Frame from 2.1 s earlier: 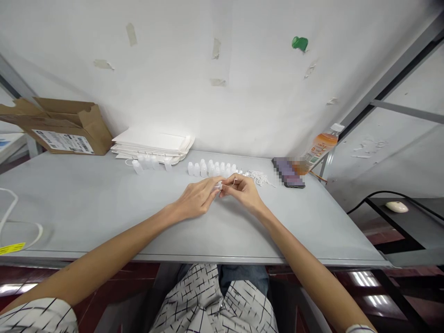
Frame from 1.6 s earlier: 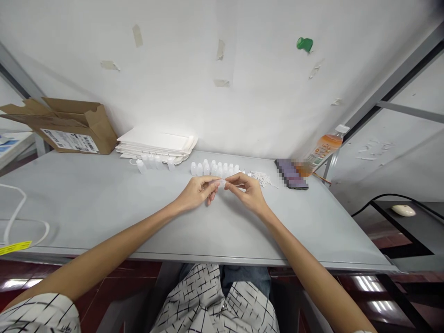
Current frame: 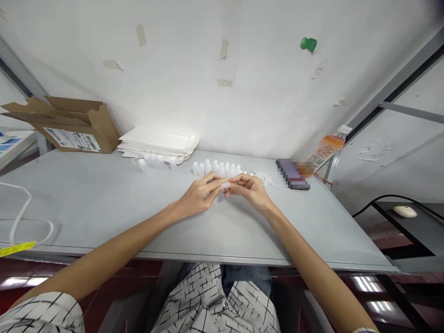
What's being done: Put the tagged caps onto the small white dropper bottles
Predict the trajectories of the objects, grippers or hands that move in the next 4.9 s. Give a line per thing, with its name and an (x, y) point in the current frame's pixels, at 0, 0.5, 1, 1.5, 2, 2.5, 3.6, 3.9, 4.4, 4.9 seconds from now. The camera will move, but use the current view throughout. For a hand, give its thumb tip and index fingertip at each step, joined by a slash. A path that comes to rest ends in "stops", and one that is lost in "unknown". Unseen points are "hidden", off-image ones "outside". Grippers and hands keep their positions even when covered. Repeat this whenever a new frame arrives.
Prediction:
small white bottle cap: hidden hidden hidden hidden hidden (242, 180) (229, 183) stops
right hand: (230, 186)/(229, 184) (228, 185)/(227, 182) (230, 184)/(230, 184) (232, 180)/(228, 178) (242, 171)/(237, 172) (245, 181)/(242, 180) (233, 179)/(232, 183) (233, 180)/(232, 184) (229, 184)/(227, 186) (227, 187)/(225, 185)

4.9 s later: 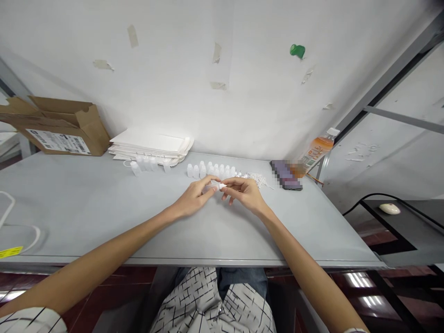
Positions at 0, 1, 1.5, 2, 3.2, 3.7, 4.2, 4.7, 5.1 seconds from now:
left hand: (218, 187)/(221, 184) (218, 192)/(220, 183) (216, 190)/(219, 185) (219, 189)/(223, 184) (222, 193)/(222, 186) (222, 194)/(218, 190) (222, 195)/(225, 186) (220, 188)/(222, 181) (216, 185)/(217, 189)
right hand: (221, 189)/(219, 186) (225, 180)/(230, 197) (221, 188)/(221, 185) (222, 188)/(222, 184) (228, 184)/(228, 193) (225, 182)/(233, 196) (224, 182)/(231, 197) (225, 182)/(229, 197) (220, 188)/(222, 199)

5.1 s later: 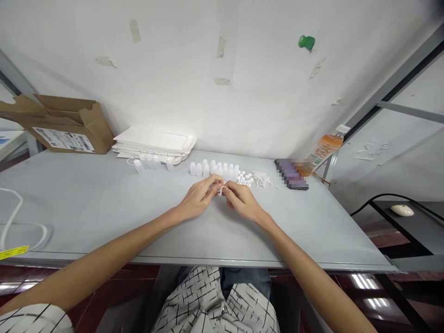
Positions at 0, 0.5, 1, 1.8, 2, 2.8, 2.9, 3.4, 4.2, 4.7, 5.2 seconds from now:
small white dropper bottle: (220, 189) (220, 186) (220, 187) (221, 186) (222, 189) (222, 188) (222, 187) (223, 184) (221, 182) (218, 180) (215, 179)
small white bottle cap: (222, 190) (223, 186) (224, 188) (224, 188) (224, 191) (223, 189) (224, 187) (228, 183) (227, 182) (224, 178) (219, 177)
thin white cap tether: (221, 189) (222, 185) (223, 187) (217, 181) (219, 182) (222, 183) (221, 182) (225, 184) (221, 191) (228, 177) (225, 179)
left hand: (220, 184)/(221, 188) (221, 188)/(227, 182) (223, 188)/(224, 187) (217, 180)/(216, 185) (218, 182)/(217, 186) (217, 184)/(220, 187) (217, 183)/(220, 182) (223, 183)/(226, 185) (221, 185)/(224, 180) (221, 186)/(221, 176) (221, 179)/(221, 180)
right hand: (224, 187)/(226, 198) (223, 189)/(227, 200) (223, 191)/(226, 199) (223, 186)/(228, 201) (223, 184)/(232, 202) (224, 182)/(229, 199) (224, 182)/(228, 197) (227, 184)/(228, 189) (231, 176)/(229, 191) (230, 179)/(227, 185) (231, 182)/(230, 183)

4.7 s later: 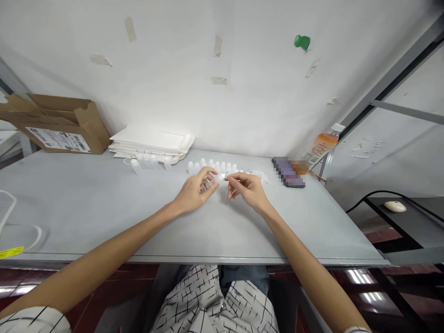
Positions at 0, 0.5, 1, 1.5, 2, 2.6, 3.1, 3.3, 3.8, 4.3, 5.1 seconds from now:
small white dropper bottle: (216, 179) (212, 177) (211, 179) (211, 179) (212, 181) (214, 184) (214, 184) (214, 184) (213, 187) (213, 192) (212, 191)
small white bottle cap: (221, 177) (217, 176) (215, 179) (215, 178) (216, 180) (218, 183) (218, 183) (218, 183) (216, 187) (216, 191) (215, 190)
thin white cap tether: (225, 176) (223, 177) (223, 180) (222, 179) (223, 184) (221, 187) (222, 186) (221, 186) (221, 189) (220, 195) (219, 193)
left hand: (219, 185)/(218, 175) (218, 178)/(219, 178) (218, 180)/(219, 181) (217, 179)/(218, 180) (218, 182)/(219, 183) (220, 185)/(221, 186) (220, 186)/(221, 186) (220, 186)/(221, 186) (217, 189)/(218, 189) (216, 193)/(216, 197) (216, 193)/(215, 197)
right hand: (227, 178)/(225, 183) (228, 180)/(228, 182) (230, 178)/(228, 176) (232, 176)/(229, 178) (231, 174)/(231, 180) (227, 179)/(227, 186) (226, 179)/(227, 185) (226, 179)/(227, 185) (223, 183)/(223, 189) (223, 190)/(221, 196) (221, 188)/(220, 194)

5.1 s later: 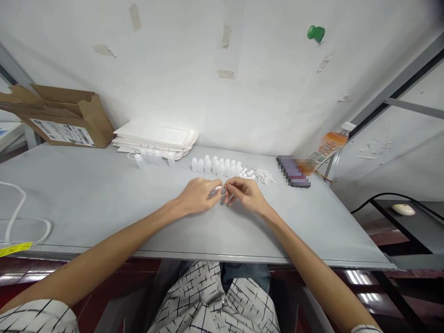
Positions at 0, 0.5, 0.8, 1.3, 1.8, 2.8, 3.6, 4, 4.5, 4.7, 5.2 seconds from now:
small white dropper bottle: (216, 189) (216, 191) (216, 191) (221, 184) (213, 181) (147, 171) (146, 166) stops
small white dropper bottle: (194, 164) (194, 164) (194, 164) (194, 164) (194, 164) (194, 164) (194, 164) (194, 164) (193, 164) (200, 163) (210, 178)
small white bottle cap: (219, 188) (219, 190) (220, 190) (226, 184) (218, 180) (148, 165) (146, 161) stops
thin white cap tether: (223, 191) (223, 193) (223, 192) (228, 186) (223, 178) hidden hidden hidden hidden hidden hidden
left hand: (220, 190)/(219, 195) (220, 192)/(217, 196) (220, 192)/(217, 197) (222, 187)/(226, 185) (220, 185)/(218, 180) (158, 174)/(147, 181) (168, 170)/(160, 179) (200, 170)/(194, 156) (199, 169)/(193, 167) (205, 169)/(199, 168) (212, 185)/(207, 182)
right hand: (225, 185)/(224, 192) (223, 188)/(222, 195) (223, 189)/(222, 196) (231, 180)/(229, 185) (243, 169)/(241, 177) (243, 174)/(242, 181) (242, 176)/(241, 184) (252, 168)/(249, 175) (275, 158)/(271, 164) (279, 163)/(277, 166) (259, 175)/(261, 177)

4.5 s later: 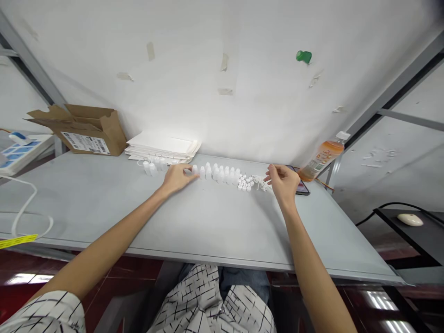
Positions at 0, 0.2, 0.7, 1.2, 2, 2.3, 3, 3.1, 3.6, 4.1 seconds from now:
small white dropper bottle: (195, 170) (200, 169) (210, 183) (211, 185) (209, 182) (212, 186) (213, 187) stops
thin white cap tether: hidden hidden (257, 179) (266, 173) (261, 167) (235, 179) (222, 185) stops
left hand: (200, 175)/(196, 174) (205, 175)/(201, 174) (212, 190)/(207, 188) (213, 192)/(207, 190) (210, 189)/(210, 185) (211, 190)/(216, 189) (219, 194)/(218, 189) (219, 194)/(218, 190) (219, 194)/(216, 191) (220, 197)/(216, 194)
right hand: (271, 165)/(268, 171) (276, 170)/(275, 173) (258, 182)/(260, 184) (274, 175)/(272, 178) (263, 169)/(261, 172) (238, 178)/(238, 182) (225, 186)/(225, 191) stops

